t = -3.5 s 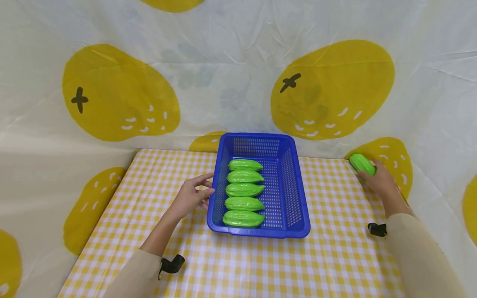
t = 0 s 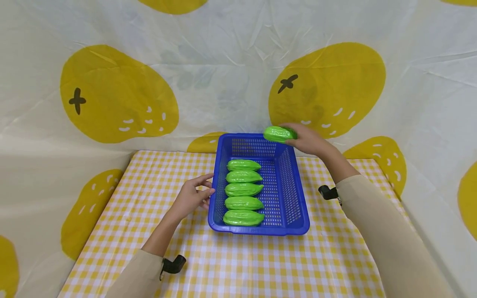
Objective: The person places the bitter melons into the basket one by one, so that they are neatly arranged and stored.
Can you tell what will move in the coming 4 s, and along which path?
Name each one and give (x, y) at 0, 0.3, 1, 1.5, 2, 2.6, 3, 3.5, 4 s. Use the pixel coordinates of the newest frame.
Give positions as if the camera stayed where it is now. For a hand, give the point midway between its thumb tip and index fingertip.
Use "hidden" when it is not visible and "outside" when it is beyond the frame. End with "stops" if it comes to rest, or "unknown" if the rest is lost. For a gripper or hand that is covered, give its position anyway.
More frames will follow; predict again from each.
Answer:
green bitter melon: (280, 134) (270, 134) (255, 144) (252, 149) (246, 152) stops
right hand: (287, 133) (277, 134) (263, 143) (260, 148) (254, 150) (257, 152) (257, 153) (255, 153) (261, 150)

